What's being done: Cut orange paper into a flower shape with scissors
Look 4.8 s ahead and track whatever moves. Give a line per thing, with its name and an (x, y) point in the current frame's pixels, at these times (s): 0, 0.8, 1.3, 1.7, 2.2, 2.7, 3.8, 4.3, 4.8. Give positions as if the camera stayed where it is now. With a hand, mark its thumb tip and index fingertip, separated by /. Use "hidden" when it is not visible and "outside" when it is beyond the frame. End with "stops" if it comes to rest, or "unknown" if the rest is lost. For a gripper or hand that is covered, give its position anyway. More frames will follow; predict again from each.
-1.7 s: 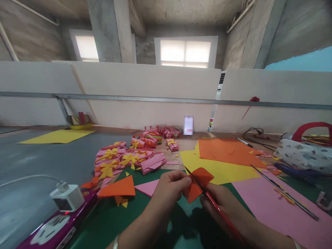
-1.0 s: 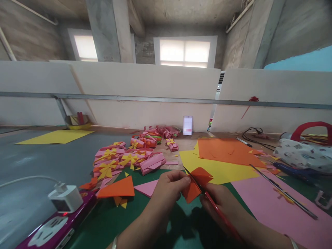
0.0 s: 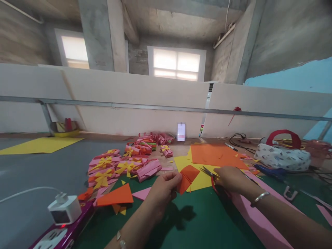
folded orange paper flower: (187, 177) (191, 188) (185, 185) (182, 182) (183, 180) (179, 177) hidden (184, 184) (184, 184)
scissors with red and yellow handles: (217, 180) (221, 176) (217, 179) (215, 180) (216, 179) (224, 155) (209, 188) stops
left hand: (187, 173)/(184, 180) (190, 183)/(188, 190) (187, 179)/(182, 185) (184, 176)/(180, 180) (182, 174)/(180, 178) (179, 171)/(178, 173) unknown
right hand: (212, 178)/(213, 177) (197, 189)/(190, 183) (214, 180)/(212, 177) (222, 184)/(220, 182) (223, 184)/(220, 184) (218, 170)/(211, 163) (205, 195)/(203, 201) (207, 200)/(211, 208) (207, 200)/(209, 204)

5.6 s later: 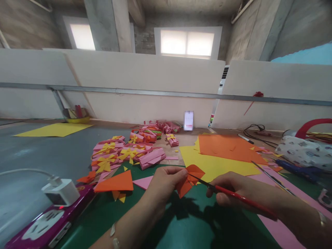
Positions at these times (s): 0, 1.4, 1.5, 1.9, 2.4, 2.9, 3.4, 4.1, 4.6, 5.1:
folded orange paper flower: (189, 179) (190, 184) (190, 184) (194, 188) (194, 189) (193, 189) (193, 189) (189, 174) (197, 179) (198, 180)
scissors with red and yellow handles: (222, 190) (222, 191) (222, 191) (222, 192) (222, 193) (222, 193) (222, 194) (234, 169) (221, 177) (215, 180)
left hand: (193, 171)/(191, 174) (191, 179)/(191, 171) (192, 180)/(191, 171) (194, 187)/(196, 176) (195, 187)/(196, 176) (195, 188)/(196, 176) (194, 187)/(196, 175) (192, 175)/(184, 156) (199, 183)/(192, 163) (197, 187)/(192, 165)
right hand: (218, 203)/(220, 210) (215, 200)/(230, 207) (215, 202)/(228, 210) (213, 203)/(217, 212) (213, 205)/(220, 213) (212, 206)/(224, 214) (210, 205)/(226, 210) (215, 178)/(214, 173) (202, 186)/(204, 171) (199, 191)/(200, 167)

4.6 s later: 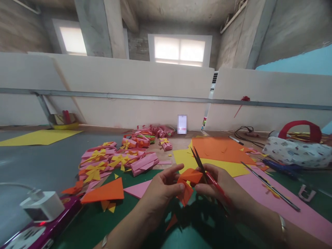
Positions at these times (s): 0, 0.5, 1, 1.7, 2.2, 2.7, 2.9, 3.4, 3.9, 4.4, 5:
folded orange paper flower: (188, 183) (189, 184) (182, 181) (188, 187) (175, 173) (179, 176) (180, 177) (180, 176) (180, 176) (180, 177) (182, 180)
scissors with red and yellow handles: (210, 179) (205, 183) (206, 182) (203, 184) (216, 183) (208, 197) (208, 197) (207, 197) (207, 197) (206, 197) (204, 201)
left hand: (190, 187)/(184, 167) (188, 190)/(184, 169) (183, 185)/(180, 169) (187, 189)/(184, 175) (177, 180)/(172, 168) (181, 183)/(176, 170) (181, 184)/(177, 171) (181, 183)/(177, 173) (181, 185)/(177, 173) (180, 184)/(177, 173) (180, 187)/(178, 176)
right hand: (193, 189)/(194, 174) (189, 195)/(192, 171) (194, 187)/(195, 172) (190, 192)/(192, 176) (201, 189)/(200, 185) (196, 207)/(202, 205) (197, 207)/(205, 205) (196, 205)/(205, 204) (196, 207)/(207, 206) (198, 206)/(208, 204) (193, 205)/(206, 205)

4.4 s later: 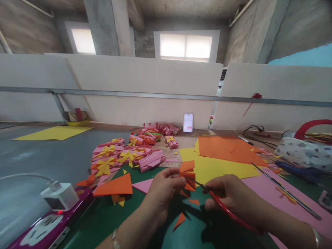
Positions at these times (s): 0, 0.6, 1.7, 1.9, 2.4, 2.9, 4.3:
folded orange paper flower: (188, 175) (190, 178) (191, 180) (192, 180) (195, 183) (184, 170) (194, 182)
scissors with red and yellow handles: (215, 197) (213, 201) (210, 202) (211, 202) (210, 203) (224, 189) (211, 184)
left hand: (188, 183)/(184, 171) (188, 185)/(185, 174) (189, 189)/(188, 176) (190, 188)/(188, 176) (192, 193)/(190, 178) (185, 179)/(181, 169) (190, 181)/(186, 174)
right hand: (206, 206)/(217, 205) (201, 204)/(215, 205) (200, 207)/(209, 207) (201, 206)/(209, 205) (201, 198)/(204, 204) (212, 193)/(211, 192) (196, 190)/(198, 177)

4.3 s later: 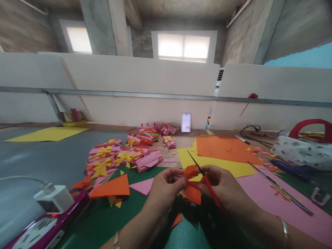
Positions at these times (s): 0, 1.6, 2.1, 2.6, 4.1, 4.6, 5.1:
folded orange paper flower: (191, 182) (167, 153) (178, 167) (193, 187) stops
scissors with red and yellow handles: (207, 184) outside (304, 201) (331, 205) stops
left hand: (188, 180)/(183, 174) (161, 155)/(160, 152) unknown
right hand: (193, 190)/(195, 177) outside/(216, 239) (284, 179)/(286, 178) (202, 183)/(195, 171) (202, 184)/(198, 173) (194, 197)/(197, 169) (200, 195)/(196, 172)

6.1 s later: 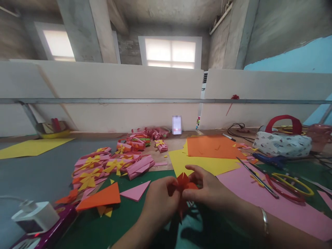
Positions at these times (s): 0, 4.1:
folded orange paper flower: (184, 188) (169, 177)
left hand: (181, 190)/(184, 191) (175, 175)/(173, 176)
right hand: (184, 195)/(185, 168) (202, 150)/(203, 163)

